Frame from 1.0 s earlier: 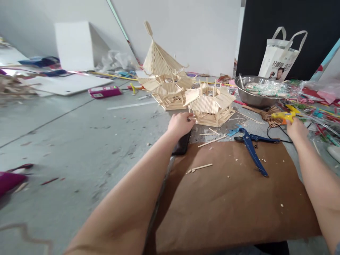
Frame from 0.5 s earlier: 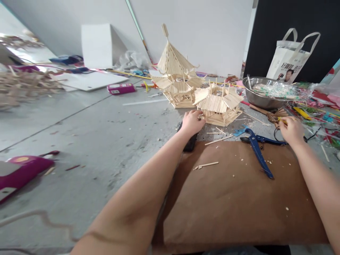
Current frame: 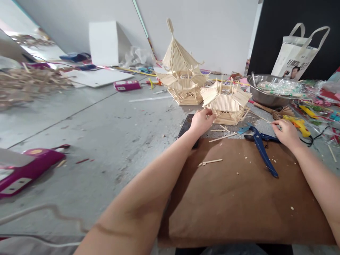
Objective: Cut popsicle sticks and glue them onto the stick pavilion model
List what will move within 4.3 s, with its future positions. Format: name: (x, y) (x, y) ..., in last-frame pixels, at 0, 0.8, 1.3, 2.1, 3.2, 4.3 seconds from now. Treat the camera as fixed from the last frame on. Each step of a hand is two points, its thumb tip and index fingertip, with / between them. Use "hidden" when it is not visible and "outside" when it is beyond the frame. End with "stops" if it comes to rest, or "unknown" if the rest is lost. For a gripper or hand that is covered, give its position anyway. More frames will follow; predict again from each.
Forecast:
short open-topped stick pavilion: (226, 103) (234, 110) (234, 110) (235, 109) (234, 110) (237, 105)
left hand: (213, 116)/(213, 115) (233, 129)/(234, 131) (205, 115)/(210, 114) (216, 117)/(217, 119) (216, 118)/(217, 122) (213, 120)/(217, 115)
right hand: (273, 125)/(271, 125) (265, 130)/(263, 128) (265, 129)/(263, 129) (261, 131)/(259, 127) (258, 130)/(256, 129) (260, 116)/(254, 109)

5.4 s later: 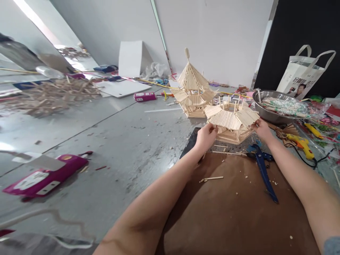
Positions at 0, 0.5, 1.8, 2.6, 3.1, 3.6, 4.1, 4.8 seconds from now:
yellow hot glue gun: (303, 144) (303, 144) (303, 144) (303, 144) (303, 144) (302, 143) (319, 128) (250, 154)
short open-topped stick pavilion: (232, 122) (235, 124) (238, 127) stops
left hand: (216, 129)/(216, 132) (225, 139)/(225, 141) (221, 136)/(225, 131) (229, 140)/(234, 135) (231, 141)/(232, 138) (232, 143)/(232, 139) (236, 142)/(234, 140) (228, 139)/(231, 133)
right hand: (251, 124)/(248, 124) (257, 126)/(254, 123) (257, 141)/(256, 134) (264, 146)/(266, 142) (295, 140)/(299, 141) (299, 140)/(304, 146) (311, 135)/(309, 134) (247, 160)/(253, 153)

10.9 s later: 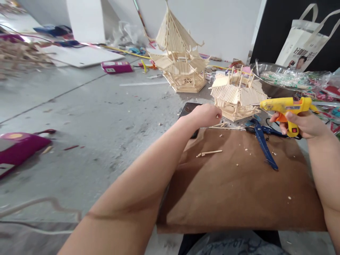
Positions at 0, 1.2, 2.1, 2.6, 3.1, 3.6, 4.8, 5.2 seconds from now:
yellow hot glue gun: (288, 109) (298, 103) (297, 104) (296, 104) (293, 106) (288, 109) stops
long thin wooden stick: (227, 127) (227, 127) (227, 127) (233, 126) (235, 111) (230, 105) (226, 99) (222, 98)
left hand: (216, 119)/(218, 121) (221, 116)/(221, 115) (244, 146)/(247, 148) (221, 129)/(221, 131) (226, 119)/(228, 117) (225, 114)/(227, 113) (216, 102)/(217, 104) (216, 98)/(217, 102)
right hand: (286, 113)/(275, 113) (301, 104)/(287, 108) (303, 102)/(289, 108) (301, 103)/(288, 108) (296, 104)/(287, 110) (290, 106)/(281, 112) stops

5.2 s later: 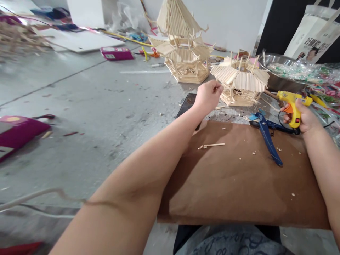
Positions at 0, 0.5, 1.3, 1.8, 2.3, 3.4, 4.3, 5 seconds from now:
yellow hot glue gun: (293, 103) (295, 102) (283, 87) (288, 84) (296, 79) (285, 84) (293, 82) (249, 114)
long thin wooden stick: (227, 88) (227, 93) (242, 106) (241, 92) (242, 89) (227, 92) (234, 107) (238, 118)
left hand: (220, 88)/(220, 93) (221, 92)/(219, 98) (233, 101)/(230, 108) (231, 92)/(234, 94) (231, 88)/(234, 92) (223, 98)/(219, 105) (223, 101)/(220, 107) (234, 112)/(231, 116)
right hand: (297, 99)/(287, 107) (301, 97)/(288, 104) (290, 85)/(280, 91) (299, 80)/(285, 87) (308, 75)/(291, 83) (295, 79)/(283, 87) (287, 84)/(279, 90) (250, 119)/(255, 116)

